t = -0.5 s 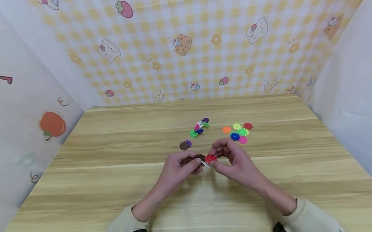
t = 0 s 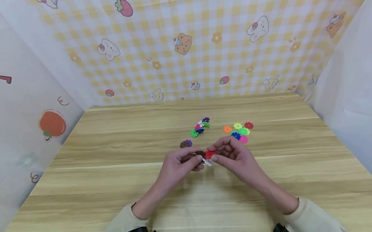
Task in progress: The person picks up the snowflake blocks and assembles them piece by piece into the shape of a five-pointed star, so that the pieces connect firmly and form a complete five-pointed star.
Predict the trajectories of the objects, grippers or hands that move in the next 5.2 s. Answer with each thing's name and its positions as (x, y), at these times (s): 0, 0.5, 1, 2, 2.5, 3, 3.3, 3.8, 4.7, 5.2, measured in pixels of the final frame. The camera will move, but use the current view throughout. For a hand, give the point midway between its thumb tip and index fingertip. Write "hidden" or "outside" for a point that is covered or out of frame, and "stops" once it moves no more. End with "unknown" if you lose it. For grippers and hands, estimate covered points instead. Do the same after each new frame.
red snowflake block: (210, 155) (209, 154) (210, 152) (188, 129) (187, 125) (184, 121) stops
joined brown and white snowflake blocks: (202, 157) (203, 156) (204, 154) (182, 130) stops
brown snowflake block: hidden hidden hidden (185, 157) (185, 157) (185, 157) (206, 160) (224, 162) stops
brown snowflake block: (184, 144) (184, 144) (184, 144) (184, 144) (184, 144) (185, 145) (206, 149) (225, 148) stops
purple snowflake block: (189, 142) (189, 142) (189, 142) (189, 142) (189, 142) (190, 143) (199, 148) (206, 153) stops
left hand: (201, 157) (203, 156) (205, 156) (180, 130) (179, 129) (179, 149) (192, 154) (205, 155) stops
right hand: (212, 154) (211, 157) (209, 159) (245, 142) (243, 137) (243, 136) (241, 136) (240, 141) (245, 140) (246, 141)

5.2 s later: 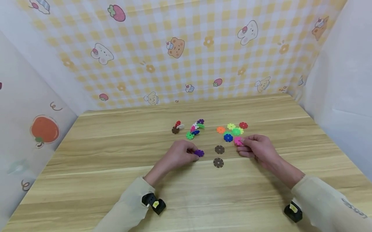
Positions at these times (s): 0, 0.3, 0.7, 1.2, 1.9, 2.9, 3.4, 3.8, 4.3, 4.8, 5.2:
brown snowflake block: (219, 162) (219, 162) (219, 162) (219, 162) (219, 162) (219, 162) (218, 162) (221, 162) (214, 158) (206, 160) (204, 159)
purple snowflake block: (199, 153) (198, 150) (202, 155) (203, 158) (202, 158) (190, 152) (186, 153) (187, 154) (191, 156) (197, 161) (198, 163)
pink snowflake block: (238, 141) (238, 142) (216, 155) (212, 157) (208, 157) (197, 150) (193, 152) (194, 154) (198, 155) (202, 163) (204, 165)
left hand: (197, 158) (196, 156) (199, 160) (201, 164) (201, 162) (190, 156) (185, 159) (186, 160) (191, 162) (197, 165) (197, 166)
right hand: (240, 141) (238, 142) (218, 155) (214, 157) (209, 157) (218, 162) (217, 163) (216, 167) (213, 158) (206, 159) (204, 161)

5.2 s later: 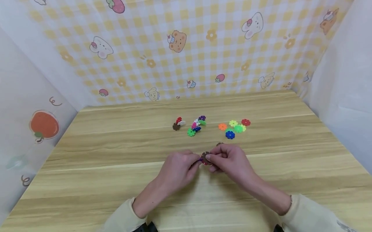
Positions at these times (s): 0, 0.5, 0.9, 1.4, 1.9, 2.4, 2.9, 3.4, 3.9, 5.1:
brown snowflake block: (206, 157) (201, 159) (200, 159) (199, 155) (189, 146) (180, 135) (182, 132) (182, 132) (181, 131) (184, 145)
brown snowflake block: (220, 144) (220, 144) (220, 144) (220, 144) (220, 144) (220, 144) (221, 148) (223, 148) (228, 150) (249, 164)
purple snowflake block: (199, 160) hidden hidden hidden (184, 149) (176, 137) (178, 135) (177, 135) (176, 134) (177, 143)
pink snowflake block: (205, 163) hidden hidden hidden (191, 153) (183, 140) (184, 137) (183, 137) (183, 137) (182, 140)
left hand: (199, 164) (194, 166) (194, 163) (191, 162) (183, 155) (175, 144) (177, 140) (176, 140) (175, 140) (177, 145)
right hand: (206, 159) (200, 160) (199, 159) (198, 156) (219, 152) (223, 147) (220, 148) (219, 153) (223, 152) (243, 163)

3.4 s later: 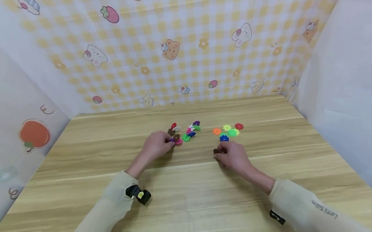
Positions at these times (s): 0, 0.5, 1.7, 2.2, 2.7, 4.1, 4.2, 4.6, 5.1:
brown snowflake block: (177, 137) (176, 136) (180, 150) (184, 147) hidden (182, 147) stops
brown snowflake block: (217, 151) (223, 153) (243, 166) (249, 165) (253, 165) (252, 166) (252, 166) (239, 165) (226, 162)
purple snowflake block: (173, 140) (172, 139) (172, 149) hidden hidden (175, 147) stops
orange snowflake block: (217, 131) (217, 131) (217, 131) (217, 131) (217, 131) (213, 146) (212, 145) (210, 149) (219, 164)
left hand: (171, 146) (171, 145) (172, 150) (178, 147) (189, 144) (209, 148) (209, 146) (210, 153) (217, 169)
right hand: (214, 157) (218, 156) (238, 165) (243, 165) (248, 166) (246, 166) (246, 166) (235, 162) (225, 160)

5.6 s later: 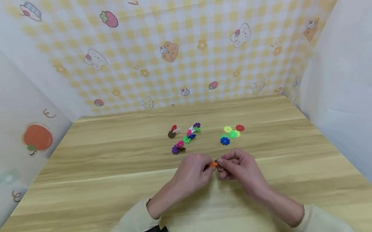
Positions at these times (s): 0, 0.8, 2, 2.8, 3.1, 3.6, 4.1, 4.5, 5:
brown snowflake block: (219, 164) (206, 161) (204, 159) hidden hidden hidden (202, 170) (200, 175) (198, 177)
orange snowflake block: (214, 165) (199, 163) (197, 161) (200, 162) (198, 160) (196, 156) (196, 165) (193, 170) (190, 171)
blue snowflake block: (225, 141) (225, 141) (214, 149) (205, 157) (205, 157) (202, 154) (202, 164) (200, 170) (198, 171)
left hand: (211, 172) (200, 169) (196, 165) (200, 167) (200, 163) (196, 160) (195, 169) (193, 174) (191, 176)
right hand: (219, 162) (218, 154) (214, 152) (205, 160) (205, 159) (201, 154) (201, 163) (204, 166) (227, 142)

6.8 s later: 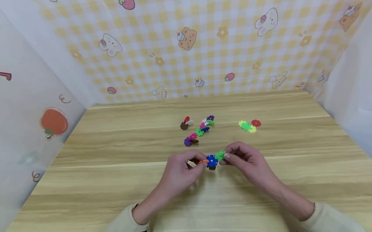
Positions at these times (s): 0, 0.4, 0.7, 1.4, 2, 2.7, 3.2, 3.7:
orange snowflake block: (205, 162) (208, 166) (204, 165) (203, 167) (195, 168) (181, 167) stops
blue snowflake block: (212, 161) (215, 163) (214, 160) (214, 164) (203, 165) (190, 163) stops
green snowflake block: (220, 156) (222, 156) (222, 155) (220, 158) (209, 161) (196, 159) stops
left hand: (206, 165) (213, 168) (213, 166) (214, 170) (208, 166) (194, 164) (194, 166) (195, 167)
right hand: (223, 156) (224, 156) (223, 155) (221, 159) (210, 160) (217, 120) (214, 119) (213, 123)

